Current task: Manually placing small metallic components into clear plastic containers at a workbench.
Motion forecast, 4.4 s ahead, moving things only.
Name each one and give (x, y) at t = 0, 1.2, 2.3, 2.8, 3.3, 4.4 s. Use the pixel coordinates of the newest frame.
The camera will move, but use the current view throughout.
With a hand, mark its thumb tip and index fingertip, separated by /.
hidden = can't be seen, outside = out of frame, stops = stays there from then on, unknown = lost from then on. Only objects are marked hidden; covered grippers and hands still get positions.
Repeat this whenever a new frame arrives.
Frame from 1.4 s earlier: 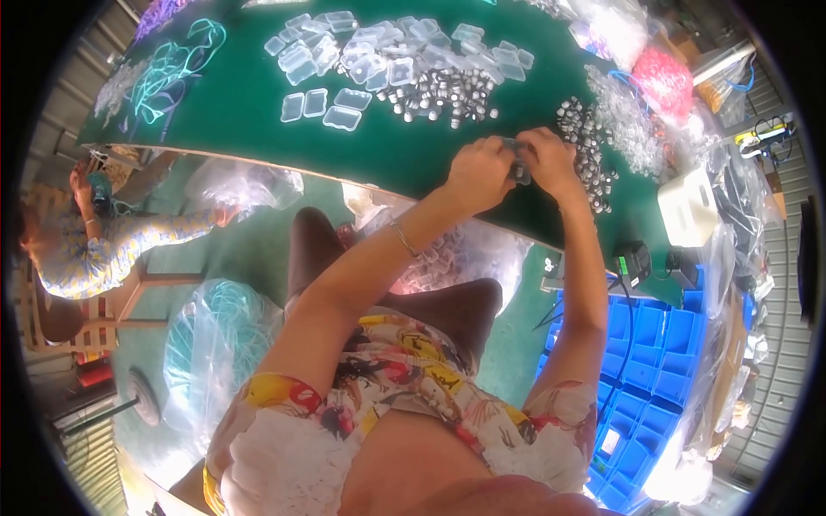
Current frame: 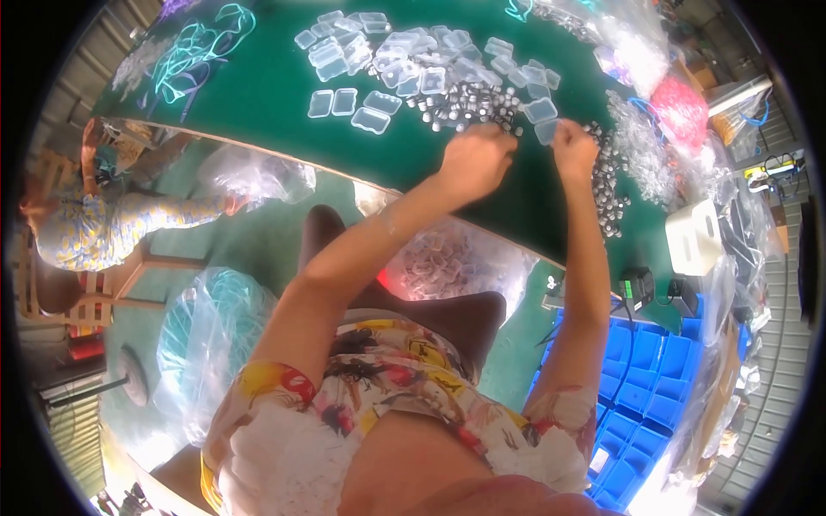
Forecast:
clear hinged plastic box: (543, 121) (537, 175) (534, 187) (516, 184) (516, 186) hidden
left hand: (506, 160)/(511, 149) (527, 171)/(529, 163) (525, 188)/(518, 177) (507, 183)/(496, 182) (505, 190)/(497, 186) (492, 159)/(500, 144)
right hand: (559, 125)/(558, 120) (552, 184)/(551, 177) (531, 197)/(534, 180) (494, 67)/(504, 47) (517, 96)/(517, 88) (518, 182)/(530, 153)

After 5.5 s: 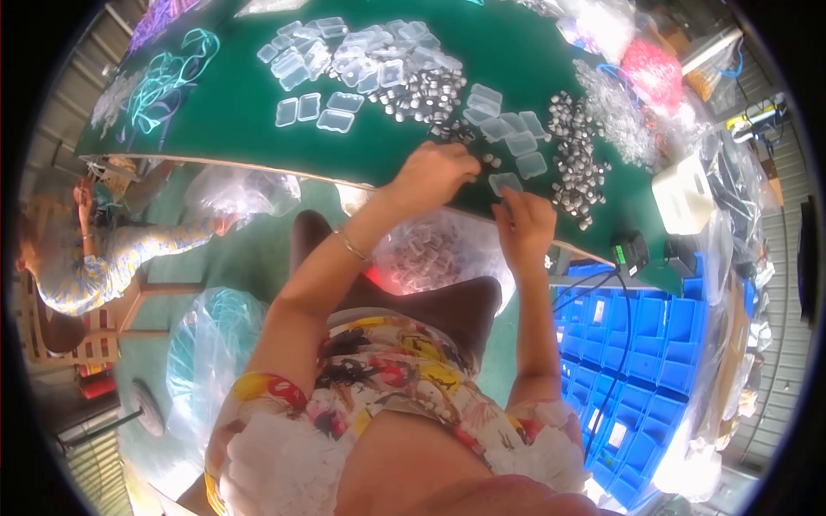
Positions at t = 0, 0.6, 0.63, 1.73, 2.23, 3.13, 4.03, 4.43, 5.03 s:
clear hinged plastic box: (506, 186) (500, 192) (500, 192) (493, 201) (498, 189) (500, 203) hidden hidden hidden
clear hinged plastic box: (527, 154) (527, 154) (527, 154) (527, 154) (527, 154) (527, 154) (523, 149) (532, 152) (517, 189)
left hand: (467, 177)/(472, 173) (469, 177)/(469, 169) (471, 177)/(471, 169) (486, 217)/(497, 171) (486, 222)/(499, 198) (487, 214)/(499, 192) (458, 255)/(459, 240) (493, 170)/(498, 157) (478, 182)/(479, 178)
right hand: (498, 206)/(505, 187) (551, 197)/(555, 191) (551, 197)/(554, 191) (509, 189)/(511, 177) (500, 213)/(503, 206) (502, 217)/(513, 189) (519, 169)/(535, 149) (538, 166)/(545, 159) (561, 162)/(568, 157)

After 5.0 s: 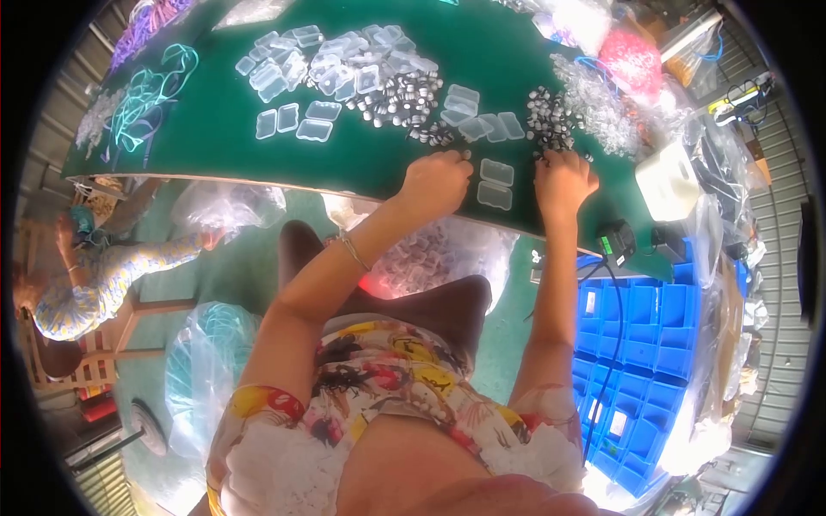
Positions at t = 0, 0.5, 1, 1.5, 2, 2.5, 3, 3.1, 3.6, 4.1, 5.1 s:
clear hinged plastic box: (479, 128) (479, 128) (479, 128) (479, 128) (479, 128) (479, 128) (479, 128) (479, 128) (475, 128) (498, 173) (496, 177)
left hand: (462, 184)/(462, 180) (485, 188)/(485, 179) (497, 188)/(502, 170) (493, 183)/(496, 171) (488, 201)/(493, 173) (483, 210)/(491, 187) (485, 204)/(490, 178) (487, 202)/(490, 183) (460, 245)/(453, 233) (469, 161)/(475, 151) (487, 192)/(484, 184)
right hand: (544, 160)/(551, 154) (532, 173)/(532, 169) (514, 185)/(510, 177) (499, 188)/(500, 170) (519, 193)/(517, 180) (514, 183)/(513, 166) (504, 204)/(507, 186) (502, 202)/(503, 185) (488, 138)/(488, 123) (505, 196)/(505, 189) (510, 197)/(501, 189)

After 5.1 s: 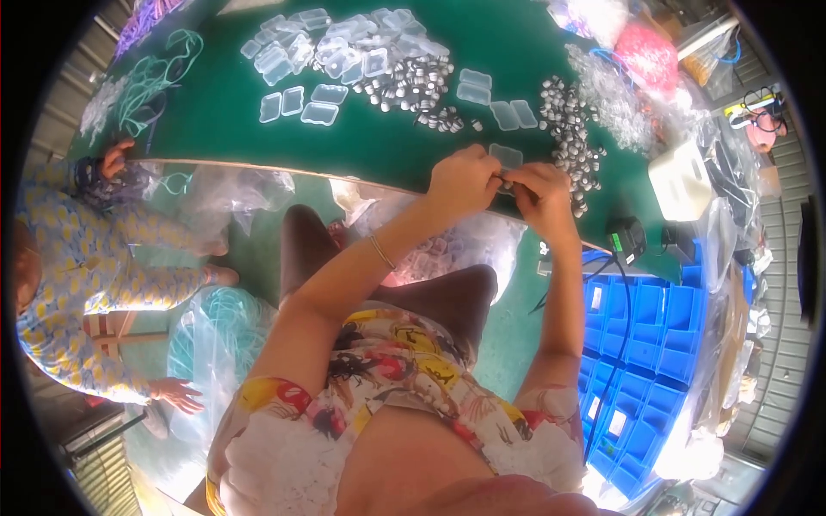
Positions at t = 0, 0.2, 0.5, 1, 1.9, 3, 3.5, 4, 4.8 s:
clear hinged plastic box: (514, 115) (514, 115) (514, 115) (514, 115) (502, 160) (502, 165) (508, 171) (480, 213) hidden
clear hinged plastic box: (475, 86) (475, 86) (475, 86) (475, 86) (475, 86) (475, 86) (475, 86) (471, 86) (489, 162)
left hand: (496, 181)/(493, 173) (498, 189)/(496, 174) (498, 189)/(499, 160) (490, 181)/(483, 172) (480, 126)/(475, 118) (485, 184)/(492, 160) (490, 180)/(495, 158) (467, 221)/(459, 212) (446, 130)/(448, 121)
right hand: (520, 188)/(511, 178) (530, 166)/(525, 149) (518, 178)/(523, 155) (499, 187)/(503, 170) (514, 174)/(512, 174) (523, 158)/(525, 148) (508, 185)/(512, 165) (477, 103)/(481, 83) (485, 185)/(487, 169)

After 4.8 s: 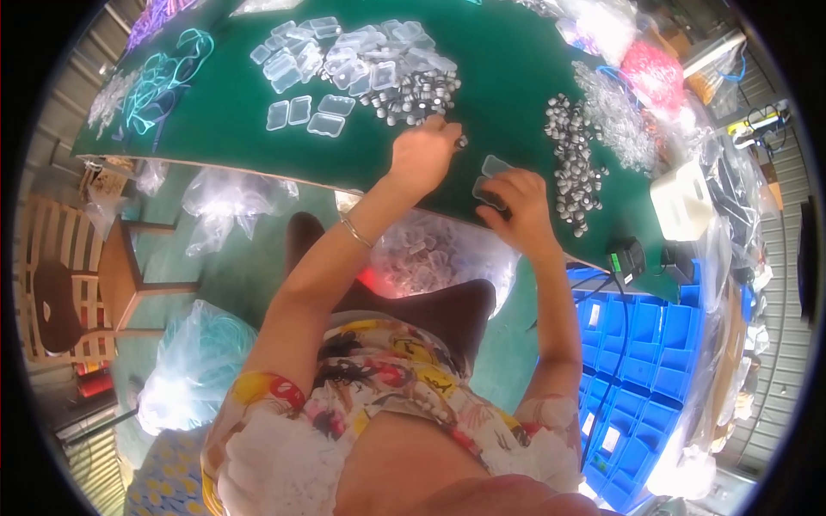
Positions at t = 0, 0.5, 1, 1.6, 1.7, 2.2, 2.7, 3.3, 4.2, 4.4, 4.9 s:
clear hinged plastic box: (493, 181) (499, 182) (499, 182) (496, 190) (497, 192) (474, 214) hidden hidden hidden hidden hidden
clear hinged plastic box: hidden hidden hidden hidden hidden hidden (476, 74) (499, 144) (505, 147) (504, 149) (504, 161)
left hand: (452, 146)/(454, 137) (438, 142)/(446, 135) (486, 192)/(486, 183) (487, 203)/(491, 168) (487, 201)/(491, 172) (461, 222)/(456, 208) (456, 150)/(457, 134) (468, 145)/(472, 135) (495, 164)/(492, 141) (492, 170)/(489, 147) (490, 183)/(496, 149)
right hand: (488, 202)/(491, 187) (560, 149)/(561, 144) (506, 197)/(507, 187) (513, 191)/(518, 177) (506, 204)/(508, 188) (464, 122)/(461, 101) (488, 82)/(494, 81) (557, 108)/(559, 104) (541, 131)/(541, 125) (517, 155)/(518, 145) (513, 157)/(517, 145)

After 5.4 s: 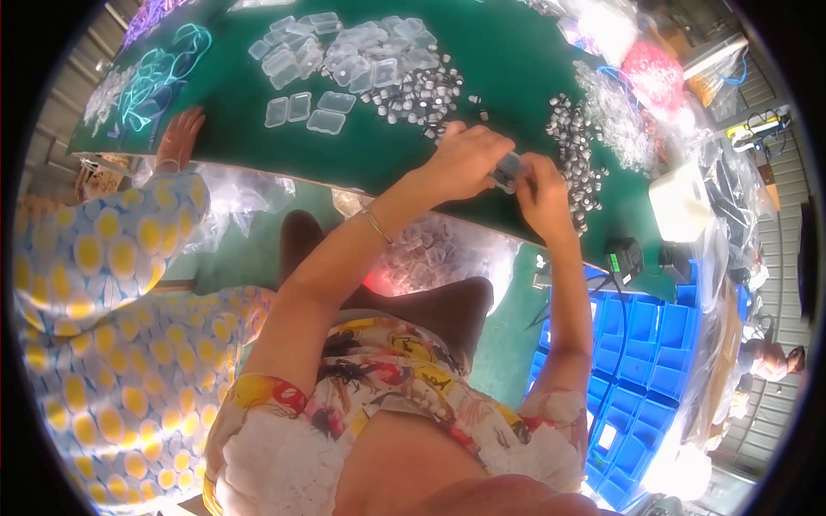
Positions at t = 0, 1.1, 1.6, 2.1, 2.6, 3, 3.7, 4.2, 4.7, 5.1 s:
pile of clear plastic boxes: (346, 50) (355, 53) (369, 64) (402, 67) (454, 92) (459, 96) (447, 86) (447, 86) (447, 86) (463, 81)
left hand: (491, 180)/(512, 147) (285, 48)/(270, 35) (331, 19)/(338, 17) (414, 37)/(430, 32) (485, 83)/(494, 75) (500, 57)/(505, 53) (424, 185)/(432, 158) (447, 163)/(452, 131) (445, 158)/(449, 135) (499, 122)/(477, 83)
right hand: (516, 179)/(525, 158) (478, 177)/(477, 166) (486, 186)/(482, 179) (484, 186)/(480, 178) (484, 181)/(479, 174) (483, 172)/(481, 159) (490, 115)/(487, 101) (482, 121)/(478, 111) (496, 110)/(495, 98) (515, 125)/(515, 113)

